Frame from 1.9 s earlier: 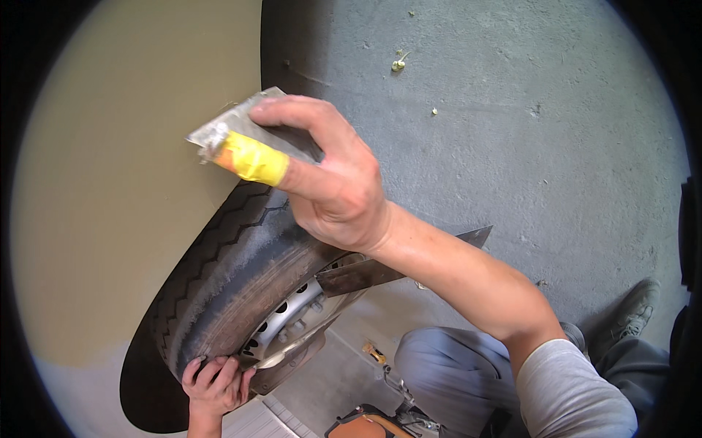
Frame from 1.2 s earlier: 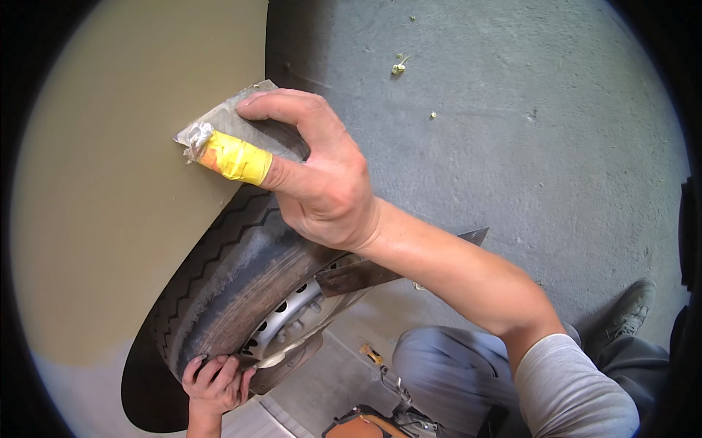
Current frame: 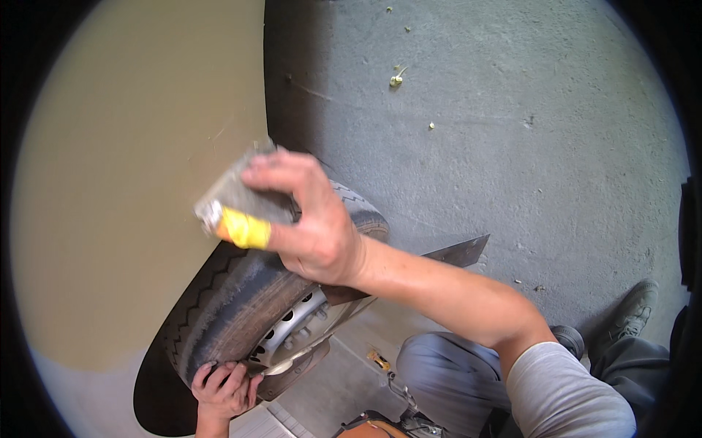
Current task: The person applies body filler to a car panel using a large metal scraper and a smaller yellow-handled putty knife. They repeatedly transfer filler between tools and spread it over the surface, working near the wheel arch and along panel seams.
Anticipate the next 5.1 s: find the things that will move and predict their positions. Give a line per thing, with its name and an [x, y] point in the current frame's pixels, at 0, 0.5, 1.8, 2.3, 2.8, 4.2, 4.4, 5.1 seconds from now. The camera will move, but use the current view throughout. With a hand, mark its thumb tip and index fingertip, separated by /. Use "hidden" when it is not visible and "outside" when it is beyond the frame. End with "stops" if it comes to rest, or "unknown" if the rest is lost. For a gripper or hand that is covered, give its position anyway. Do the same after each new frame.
small metal putty knife: [248, 191] [237, 122] [298, 144] [271, 133] [285, 189] hidden hidden hidden
long metal scraper with filler on its edge: [314, 344] [315, 342] [311, 345] [314, 345] [312, 346] [315, 362] [449, 363] hidden
left hand: [254, 375]/[241, 375] [255, 376]/[242, 375] [252, 376]/[239, 375] [252, 376]/[239, 374] [252, 376]/[239, 373] [270, 351]/[267, 344] [338, 364]/[363, 360] unknown
right hand: [260, 233]/[225, 225] [267, 164]/[215, 158] [326, 158]/[297, 139] [302, 145]/[264, 139] [313, 195]/[278, 194] unknown

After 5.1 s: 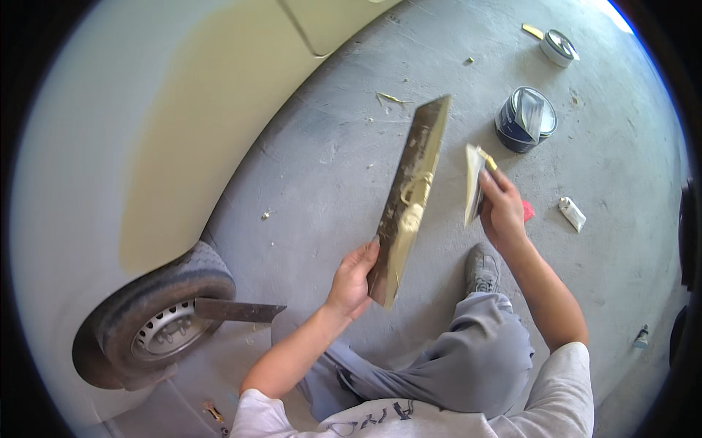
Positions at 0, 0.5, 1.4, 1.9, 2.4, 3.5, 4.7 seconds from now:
small metal putty knife: [475, 184] [458, 142] [445, 154] [390, 95] [349, 77] [318, 72] [323, 63]
long metal scraper with filler on its edge: [409, 199] [417, 153] [389, 130] [377, 121] stops
left hand: [371, 242]/[392, 241] [380, 191]/[384, 194] [361, 150]/[368, 154] [345, 153]/[336, 152] [353, 101]/[349, 96] [313, 90]/[312, 89] [316, 77]/[319, 80]
right hand: [475, 178]/[466, 169] [467, 132]/[470, 137] [453, 146]/[445, 141] [403, 106]/[393, 96] [352, 99]/[348, 82] [322, 99]/[315, 78] [332, 90]/[321, 69]

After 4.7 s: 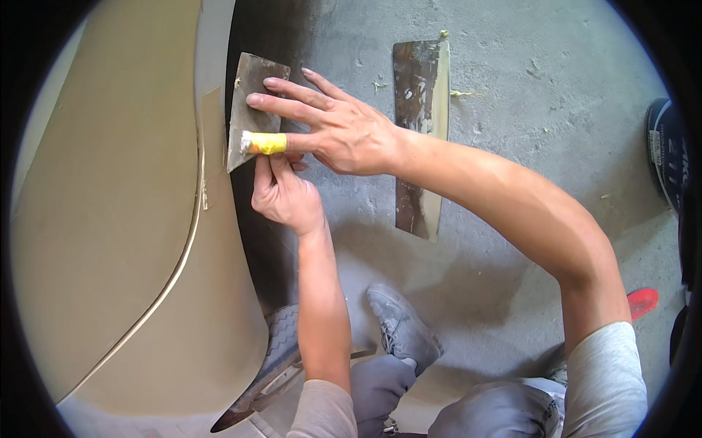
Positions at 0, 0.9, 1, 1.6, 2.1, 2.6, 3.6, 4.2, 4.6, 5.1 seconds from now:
small metal putty knife: [257, 112] [247, 97] [242, 96] [237, 122] [241, 133] [235, 155] [228, 170] [247, 157] [291, 156] [530, 165]
left hand: [266, 144]/[278, 136] [265, 137]/[269, 126] [260, 135]/[263, 124] [253, 160]/[259, 151] [252, 172]/[255, 159] [251, 195]/[254, 182] [244, 216]/[237, 198] [263, 192]/[267, 180] [303, 198]/[314, 189] [409, 201]/[385, 184]
right hand: [306, 144]/[252, 147] [307, 133]/[247, 134] [299, 133]/[241, 134] [295, 159]/[243, 160] [297, 171]/[244, 173] [307, 186]/[250, 196] [290, 210]/[237, 215] [304, 186]/[257, 188] [354, 185]/[303, 185] [557, 201]/[556, 181]

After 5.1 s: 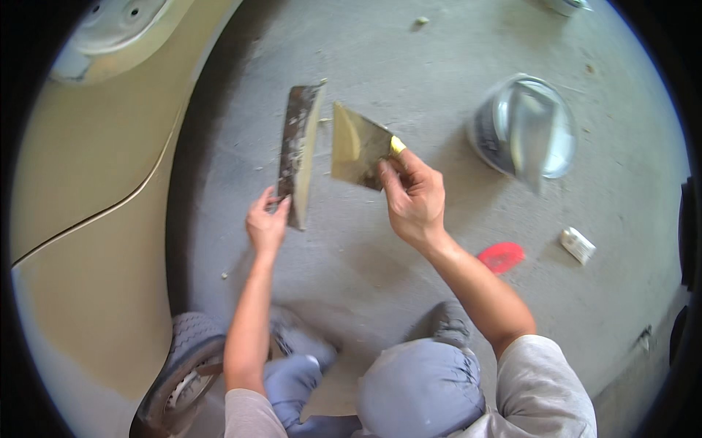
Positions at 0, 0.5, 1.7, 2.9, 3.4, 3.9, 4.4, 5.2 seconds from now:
small metal putty knife: [360, 148] [431, 168] [341, 169] [386, 52] [232, 289] [540, 138] [531, 157] hidden
long metal scraper with filler on its edge: [299, 155] [307, 145] [292, 169] [305, 210] [297, 186] [305, 184] [289, 183] [197, 157]
left hand: [291, 200]/[275, 189] [287, 174]/[283, 177] [258, 238]/[250, 204] [266, 263]/[287, 240] [286, 250]/[296, 222] [292, 239]/[283, 222] [261, 251]/[244, 237] [185, 232]/[166, 215]
right hand: [379, 166]/[379, 157] [458, 162]/[449, 147] [363, 172]/[351, 153] [400, 48]/[405, 37] [264, 256]/[250, 235] [572, 131]/[569, 101] [302, 197]/[281, 189] [207, 158]/[187, 164]

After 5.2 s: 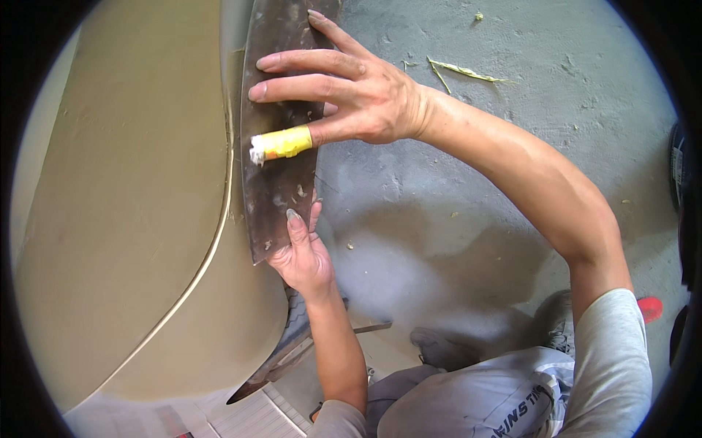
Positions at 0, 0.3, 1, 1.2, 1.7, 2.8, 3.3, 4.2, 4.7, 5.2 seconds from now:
long metal scraper with filler on its edge: [287, 118] [271, 127] [281, 111] [264, 112] [270, 101] [259, 127] [286, 106] [262, 103] [251, 136] [250, 121]
left hand: [291, 218]/[262, 198] [278, 228]/[270, 205] [285, 217]/[280, 194] [281, 224]/[275, 200] [280, 199]/[275, 177] [270, 223]/[264, 194] [290, 200]/[282, 177] [275, 202]/[264, 177] [265, 242]/[258, 214] [264, 212]/[257, 185]
right hand: [302, 121]/[265, 146] [305, 124]/[273, 149] [318, 122]/[280, 139] [306, 123]/[270, 148] [307, 108]/[269, 134] [286, 126]/[261, 142] [320, 118]/[285, 137] [302, 103]/[268, 132] [298, 134]/[264, 163] [286, 122]/[249, 142]

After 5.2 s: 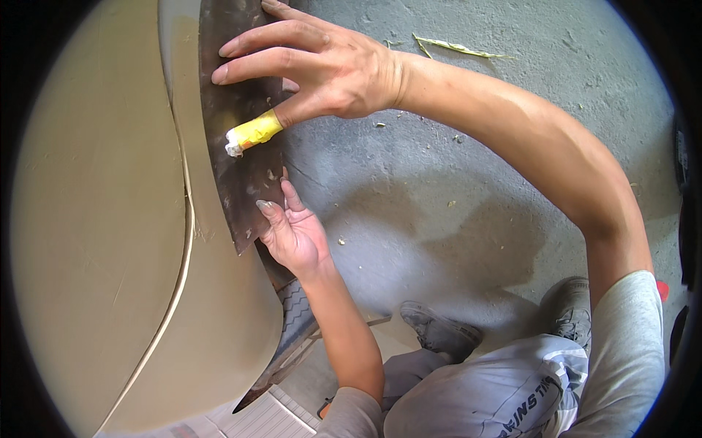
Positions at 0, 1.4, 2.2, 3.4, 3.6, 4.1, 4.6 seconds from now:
small metal putty knife: hidden hidden hidden hidden hidden [499, 399] [586, 259]
long metal scraper with filler on its edge: [244, 109] [244, 106] [326, 129] [578, 188] [591, 204] [585, 206] [496, 227]
left hand: [259, 210]/[251, 181] [259, 203]/[254, 172] [347, 259]/[326, 193] [508, 240]/[528, 204] [522, 270]/[542, 212] [507, 303]/[532, 248] [453, 304]/[472, 248]
right hand: [284, 107]/[244, 128] [284, 112]/[244, 129] [371, 129]/[330, 134] unknown

